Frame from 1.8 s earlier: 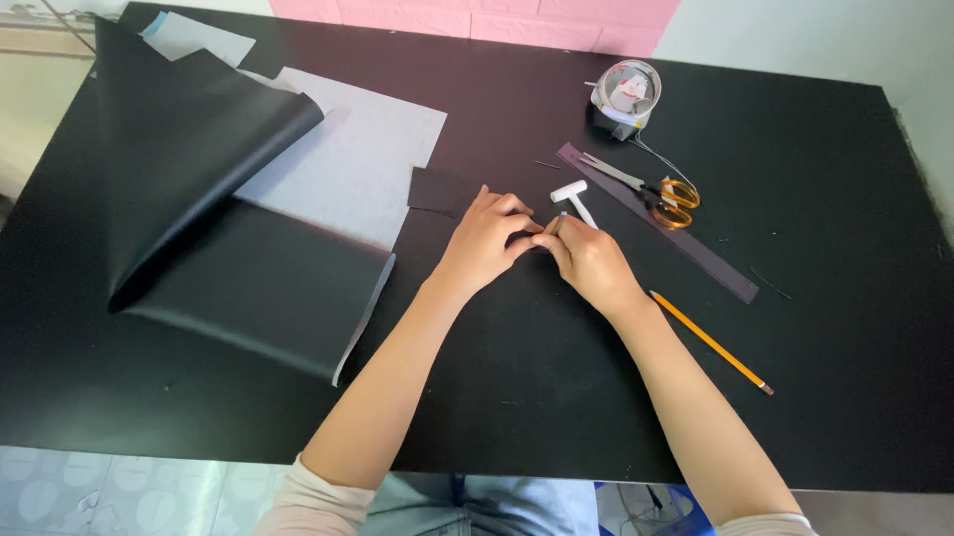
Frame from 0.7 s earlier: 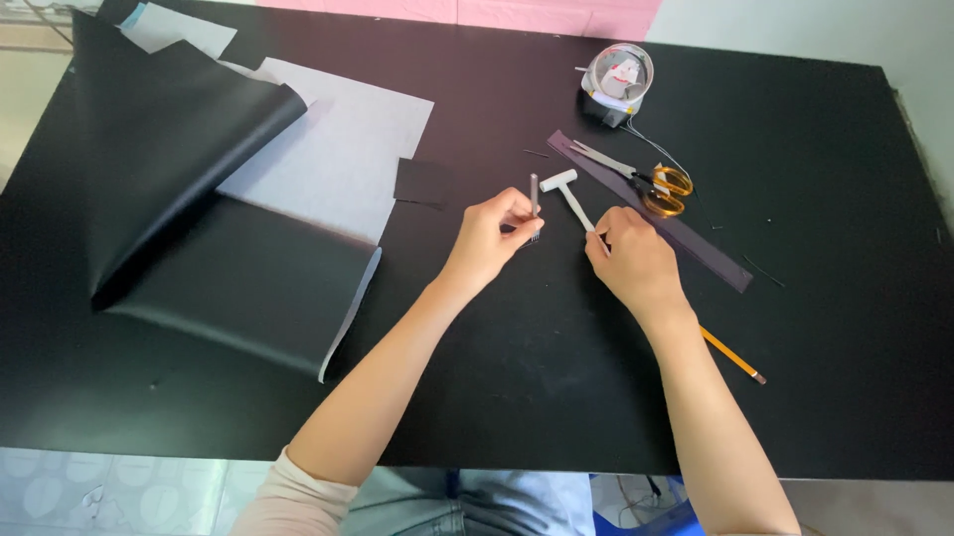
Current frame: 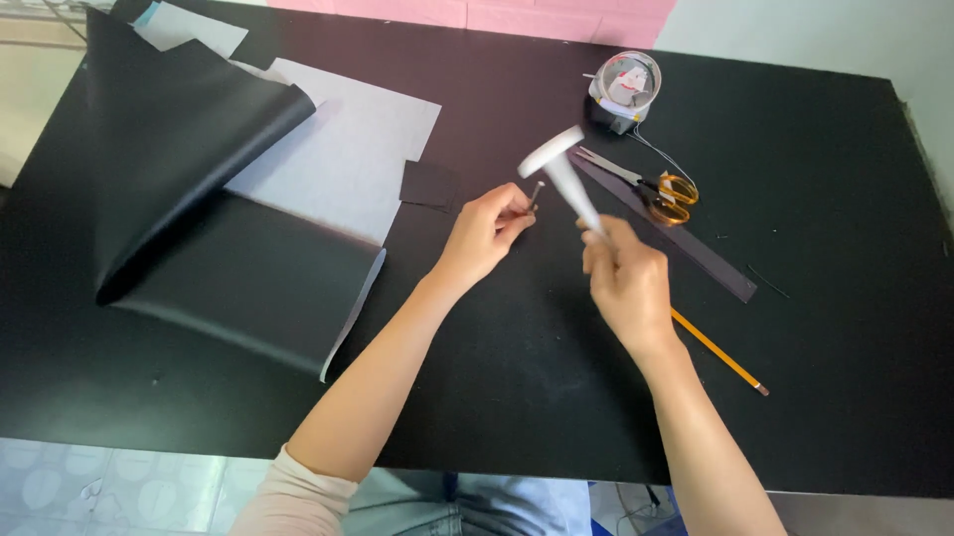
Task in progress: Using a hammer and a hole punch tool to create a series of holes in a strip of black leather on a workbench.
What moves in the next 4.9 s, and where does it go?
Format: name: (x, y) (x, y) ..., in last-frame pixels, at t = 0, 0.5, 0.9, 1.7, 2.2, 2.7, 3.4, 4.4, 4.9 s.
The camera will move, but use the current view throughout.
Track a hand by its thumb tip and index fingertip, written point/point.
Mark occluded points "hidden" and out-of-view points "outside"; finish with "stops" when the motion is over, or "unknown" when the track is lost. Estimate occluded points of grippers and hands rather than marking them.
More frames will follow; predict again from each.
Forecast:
white mallet: (575, 192) (564, 204) (570, 202) (586, 206) (587, 197) (614, 183) (581, 199) stops
right hand: (596, 231)/(583, 224) (582, 244)/(578, 251) (595, 237)/(589, 242) (589, 240)/(592, 245) (614, 225)/(595, 245) (642, 224)/(614, 233) (615, 229)/(592, 241) (607, 227)/(601, 228) (610, 225)/(597, 231)

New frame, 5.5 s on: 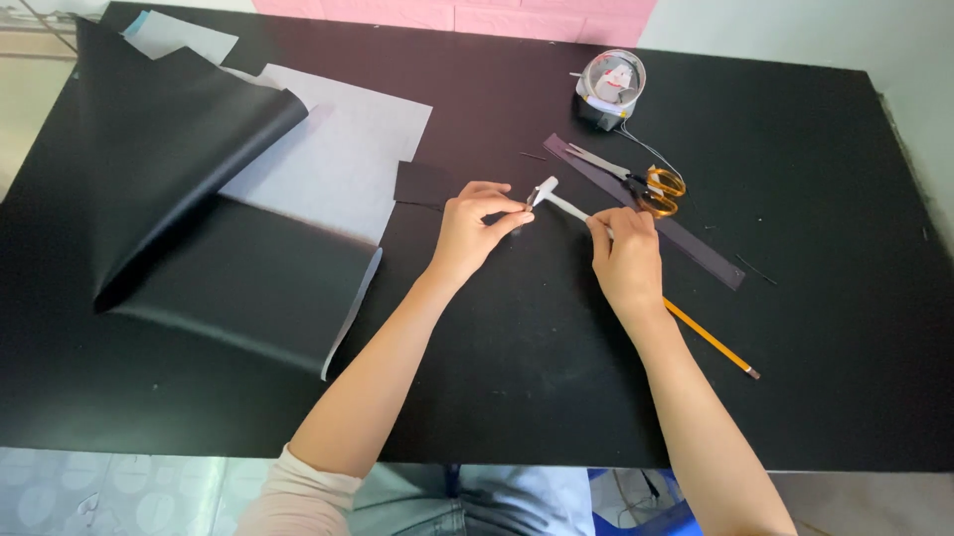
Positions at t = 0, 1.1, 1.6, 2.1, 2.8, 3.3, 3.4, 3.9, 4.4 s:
white mallet: (575, 211) (552, 203) stops
metal pronged hole punch: (529, 203) (526, 211) (556, 210) (582, 200) (521, 204) (519, 203) (518, 203) (608, 179) (608, 177)
small black leather piece: hidden (509, 223) (516, 227) (510, 220) (506, 227) (504, 224) (504, 224) (520, 224) (521, 169)
left hand: (530, 216)/(526, 207) (501, 214)/(505, 209) (512, 233)/(505, 226) (493, 199)/(512, 196) (508, 227)/(515, 230) (509, 219)/(516, 219) (507, 217)/(515, 219) (512, 232)/(516, 201) (512, 181)/(502, 189)
right hand: (590, 219)/(592, 227) (526, 211)/(539, 235) (559, 195)/(543, 220) (587, 182)/(568, 203) (509, 193)/(514, 208) (506, 194)/(515, 208) (504, 197)/(513, 209) (629, 159)/(598, 178) (629, 157)/(597, 175)

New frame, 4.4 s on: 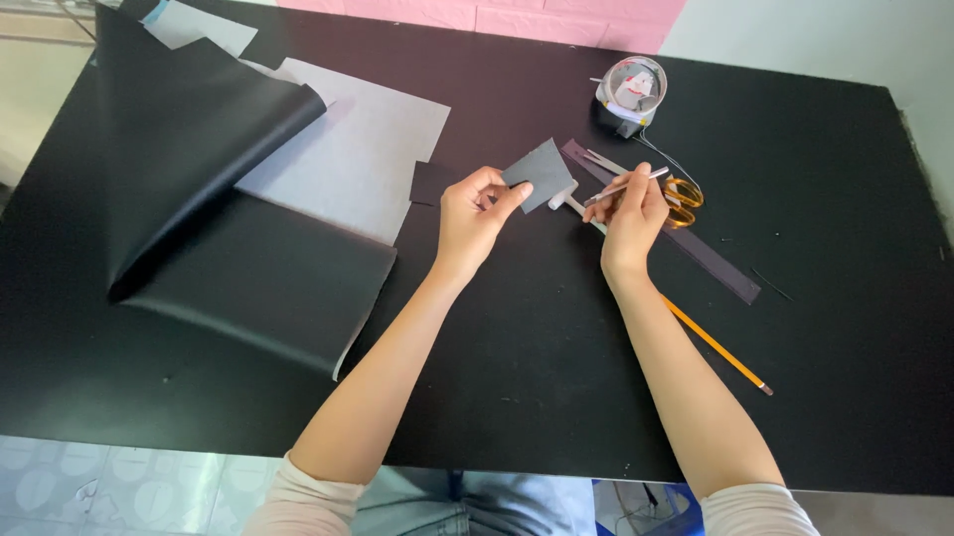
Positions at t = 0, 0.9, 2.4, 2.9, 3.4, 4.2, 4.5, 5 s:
metal pronged hole punch: (626, 186) (624, 187) hidden hidden (543, 198) (532, 174) (533, 179) (555, 201)
stack of black leather squares: (429, 182) (429, 182) (431, 187) (464, 188) (479, 168) (496, 179) (492, 182) (447, 155)
left hand: (529, 187)/(518, 194) (533, 190)/(521, 197) (458, 192)/(423, 164) (475, 204)/(451, 176) (465, 174)/(454, 128) (490, 187)/(487, 167) (480, 178)/(480, 170) (436, 160)/(431, 150)
right hand: (648, 167)/(615, 183) (646, 169)/(611, 185) (541, 257)/(550, 283) (561, 288)/(558, 317) (529, 191)/(518, 173) (522, 179)/(513, 157) (523, 180)/(512, 160) (553, 176)/(515, 186)

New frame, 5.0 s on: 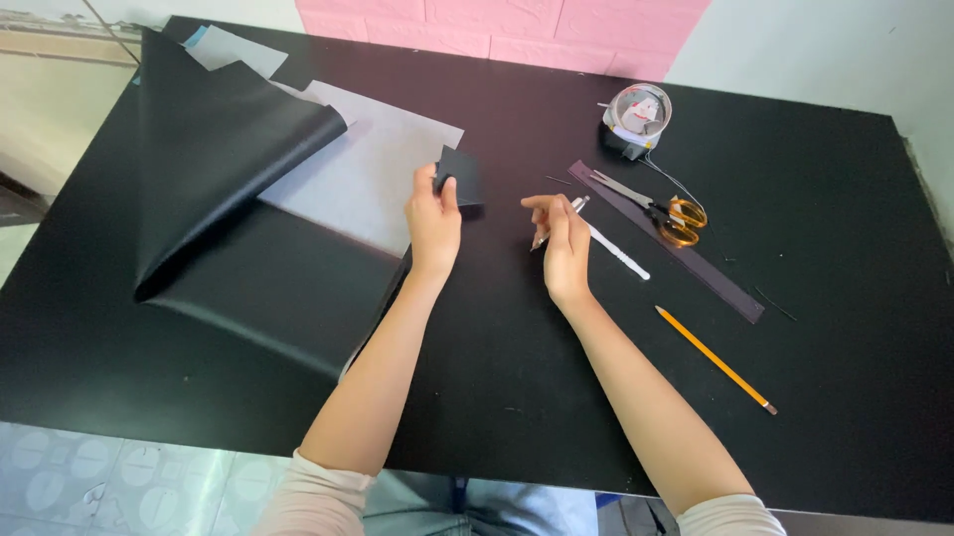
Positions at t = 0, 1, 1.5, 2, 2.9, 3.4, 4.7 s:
metal pronged hole punch: (562, 222) (671, 181) (707, 192) (582, 282) (567, 226) (538, 223) (535, 234)
left hand: (450, 182)/(445, 173) (444, 185)/(425, 148) (450, 188)/(440, 157) (525, 248)/(530, 229) (534, 254)/(533, 238) (528, 242)/(527, 241) (527, 243)/(528, 242)
right hand: (560, 199)/(523, 208) (647, 189)/(668, 183) (680, 173)/(684, 181) (586, 221)/(570, 223) (560, 220)/(551, 235) (521, 219)/(526, 238) (516, 231)/(534, 253)

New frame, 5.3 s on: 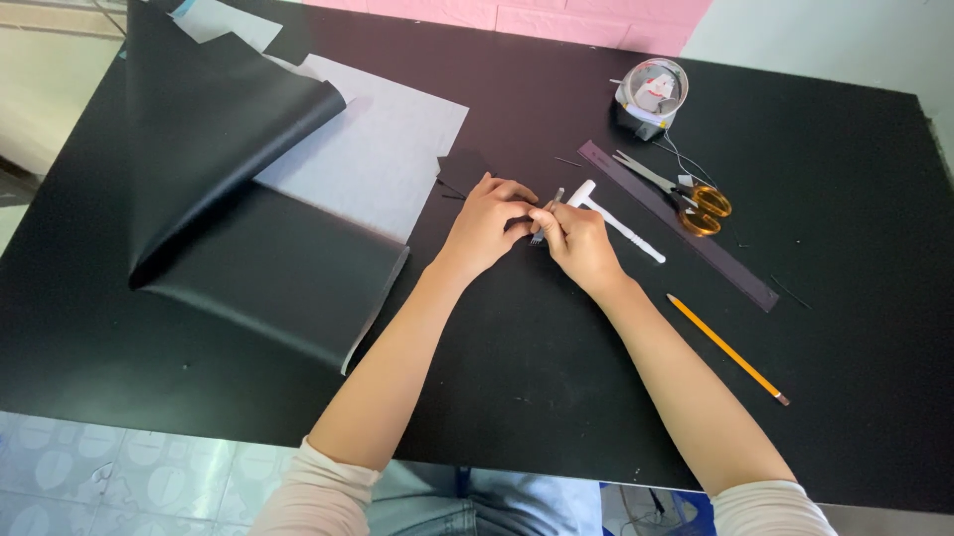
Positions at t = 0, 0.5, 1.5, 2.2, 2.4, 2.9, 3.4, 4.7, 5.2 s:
white mallet: (619, 226) (619, 226) (631, 193) (599, 212) (614, 209) (615, 213) (592, 219) (608, 211) (610, 208)
small black leather piece: (537, 234) (559, 214) stops
left hand: (536, 226)/(537, 222) (533, 189)/(544, 184) (552, 228)/(545, 221) (544, 215)/(536, 212) stops
right hand: (529, 211)/(544, 234) (523, 219)/(543, 238) (646, 218)/(650, 214) (596, 243)/(601, 250) (599, 241)/(602, 248) (596, 246)/(595, 256) (588, 250)/(588, 262) (594, 249)/(586, 261) (598, 246)/(587, 258)

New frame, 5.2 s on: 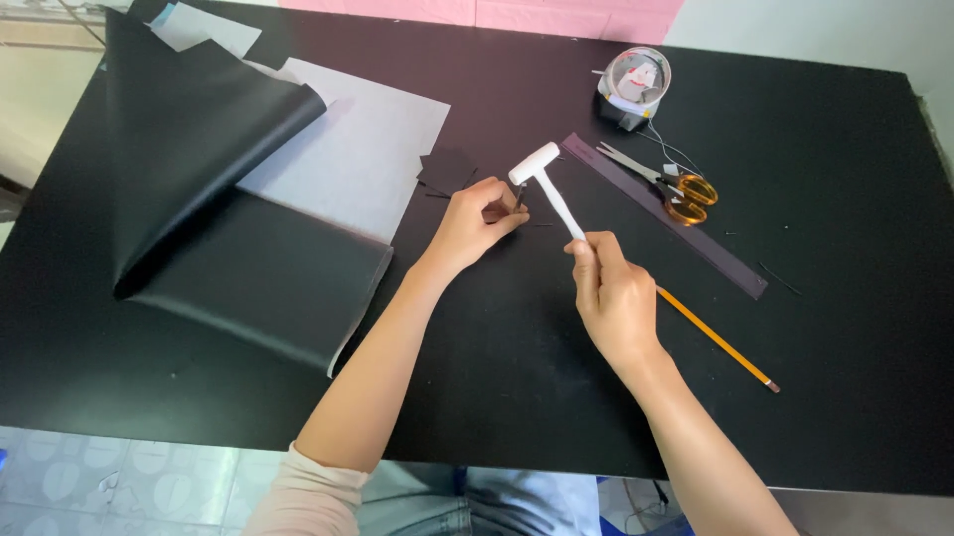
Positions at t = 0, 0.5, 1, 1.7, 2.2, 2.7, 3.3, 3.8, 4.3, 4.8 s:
white mallet: (560, 207) (561, 208) (560, 208) (555, 208) (556, 209) (552, 212) (569, 211) (579, 201) (597, 210) (605, 212)
small black leather piece: (534, 210) (534, 210) (534, 210) (534, 210) (534, 210) (534, 210) (534, 210) (534, 210) (534, 210) (504, 232)
right hand: (578, 242)/(569, 254) (579, 243)/(569, 254) (579, 243)/(568, 254) (575, 246)/(569, 255) (578, 246)/(569, 255) (570, 247)/(565, 256) (584, 241)/(588, 240) (595, 230)/(594, 234) (609, 219)/(618, 226) (519, 208)/(532, 222)

